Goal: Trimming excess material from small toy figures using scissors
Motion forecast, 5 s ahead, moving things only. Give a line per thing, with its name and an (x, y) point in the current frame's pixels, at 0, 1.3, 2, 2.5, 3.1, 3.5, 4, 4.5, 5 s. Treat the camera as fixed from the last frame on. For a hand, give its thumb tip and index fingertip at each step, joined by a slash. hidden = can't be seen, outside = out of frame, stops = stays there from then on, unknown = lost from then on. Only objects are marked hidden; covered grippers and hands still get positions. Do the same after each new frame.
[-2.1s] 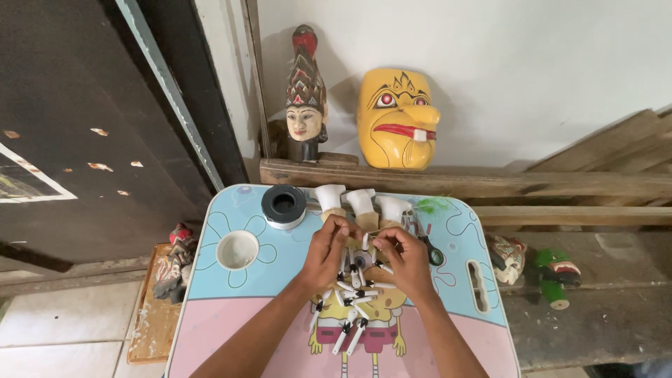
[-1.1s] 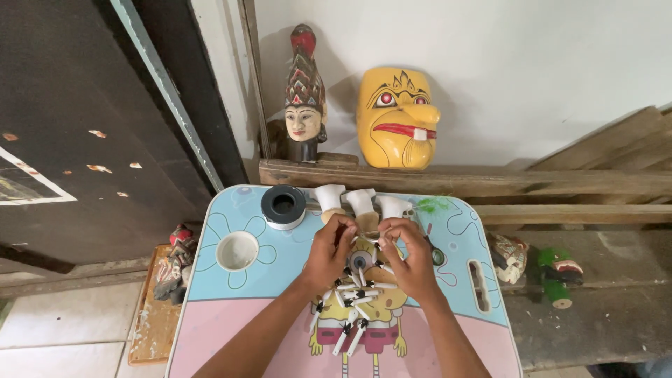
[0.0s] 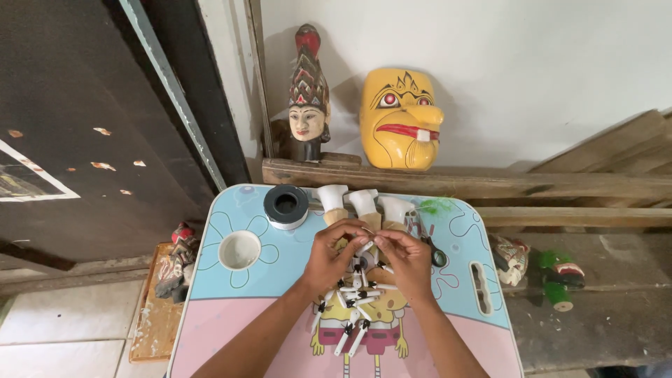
small white puppet arm with black joint: (365, 248) (373, 258) (368, 253) (371, 257) (373, 259) (373, 258) (373, 255) (375, 258) (373, 252)
left hand: (368, 237)/(368, 237) (375, 247)/(374, 246) (372, 241)/(373, 240) (376, 247)/(375, 222) (371, 249)/(383, 234) (370, 245)/(381, 240) (371, 245)/(379, 230) (372, 247)/(382, 240) (368, 242)/(376, 237)
right hand: (375, 239)/(375, 233) (377, 245)/(374, 239) (379, 241)/(380, 232) (379, 246)/(384, 237) (372, 253)/(380, 242) (375, 248)/(378, 241) stops

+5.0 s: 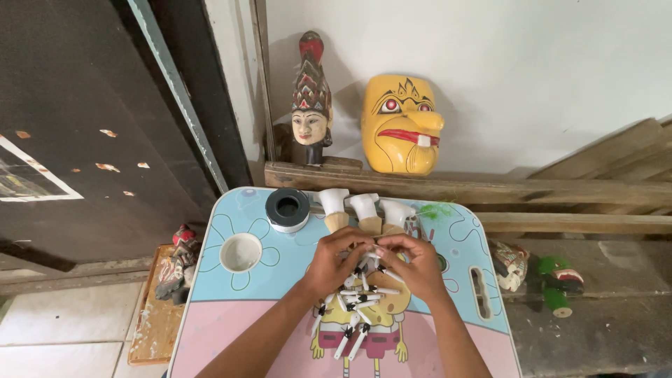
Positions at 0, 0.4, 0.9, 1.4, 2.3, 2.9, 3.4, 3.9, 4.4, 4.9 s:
small white puppet arm with black joint: (374, 255) (372, 254) (372, 254) (373, 252) (375, 257) (378, 258) (372, 261) (368, 267) (375, 257) (370, 265)
left hand: (369, 246)/(377, 241) (369, 243)/(378, 238) (368, 243)/(377, 235) (365, 240)/(372, 236) (361, 238)/(367, 233) (360, 236)/(364, 233) (365, 244)/(372, 241) (365, 242)/(371, 245) (366, 243)/(371, 233) (370, 247)/(370, 241)

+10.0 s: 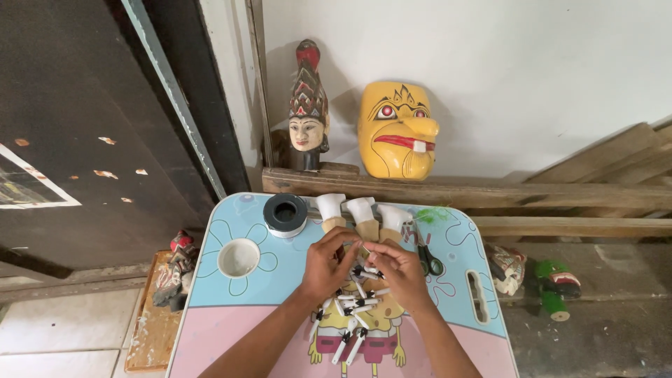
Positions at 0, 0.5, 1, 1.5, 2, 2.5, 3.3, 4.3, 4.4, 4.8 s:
small white puppet arm with black joint: (370, 270) (366, 270) (366, 267) (368, 266) (365, 268) (375, 263) (377, 263) (383, 240) (383, 240) (394, 263)
thin white string: (361, 244) (360, 245) (361, 241) (363, 241) (362, 247) (371, 241) (377, 245) (374, 239) (374, 238) (369, 245)
left hand: (359, 242)/(362, 242) (357, 241)/(359, 240) (356, 236)/(358, 238) (365, 248)/(365, 234) (360, 242)/(363, 241) (389, 284)/(369, 262) (369, 258)/(374, 256) (352, 241)/(353, 241) (352, 241)/(354, 241) (347, 235)/(352, 238)
right hand: (371, 256)/(365, 245) (367, 258)/(360, 253) (367, 257)/(363, 250) (369, 252)/(366, 248) (365, 257)/(360, 253) (376, 248)/(373, 242) (386, 245)/(384, 238) (380, 248)/(393, 229) (380, 248)/(394, 228) (379, 252)/(373, 238)

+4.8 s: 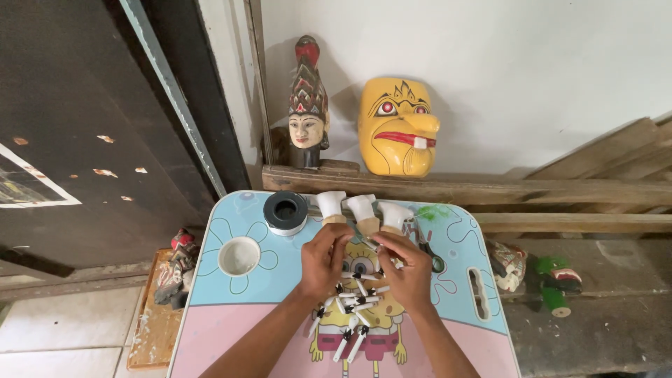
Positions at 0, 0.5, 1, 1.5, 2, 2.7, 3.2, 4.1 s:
small white puppet arm with black joint: (395, 260) (390, 260) (393, 260) (394, 263) (381, 261) (381, 259) (381, 264) (380, 267)
small white puppet arm with black joint: hidden hidden hidden (370, 280) (368, 278) (365, 275) (363, 247) (365, 247)
left hand: (348, 233)/(353, 236) (358, 239)/(362, 240) (367, 245)/(370, 243) (367, 244)/(368, 244) (373, 297)/(365, 281) (369, 284)/(369, 274) (364, 254)/(371, 239) (367, 253)/(374, 236)
right hand: (380, 249)/(373, 235) (372, 250)/(371, 242) (371, 249)/(368, 244) (372, 246)/(369, 244) (385, 240)/(382, 239) (386, 239)/(385, 238) (389, 242)/(388, 240) (380, 245)/(378, 244)

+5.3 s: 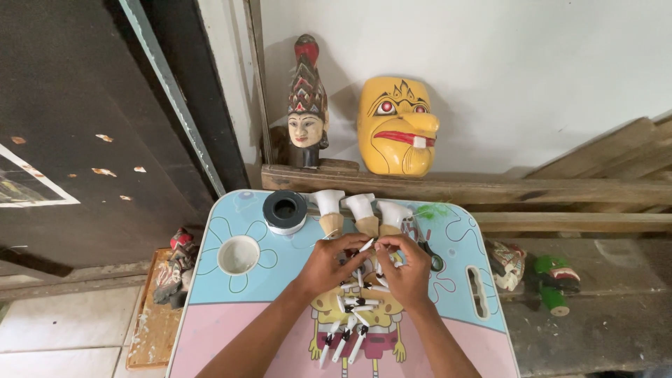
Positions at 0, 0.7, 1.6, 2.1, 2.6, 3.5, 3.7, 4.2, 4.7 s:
small white puppet arm with black joint: (379, 267) (379, 266) (377, 269) (375, 272) (374, 273) (371, 274) (370, 275) (368, 275) hidden

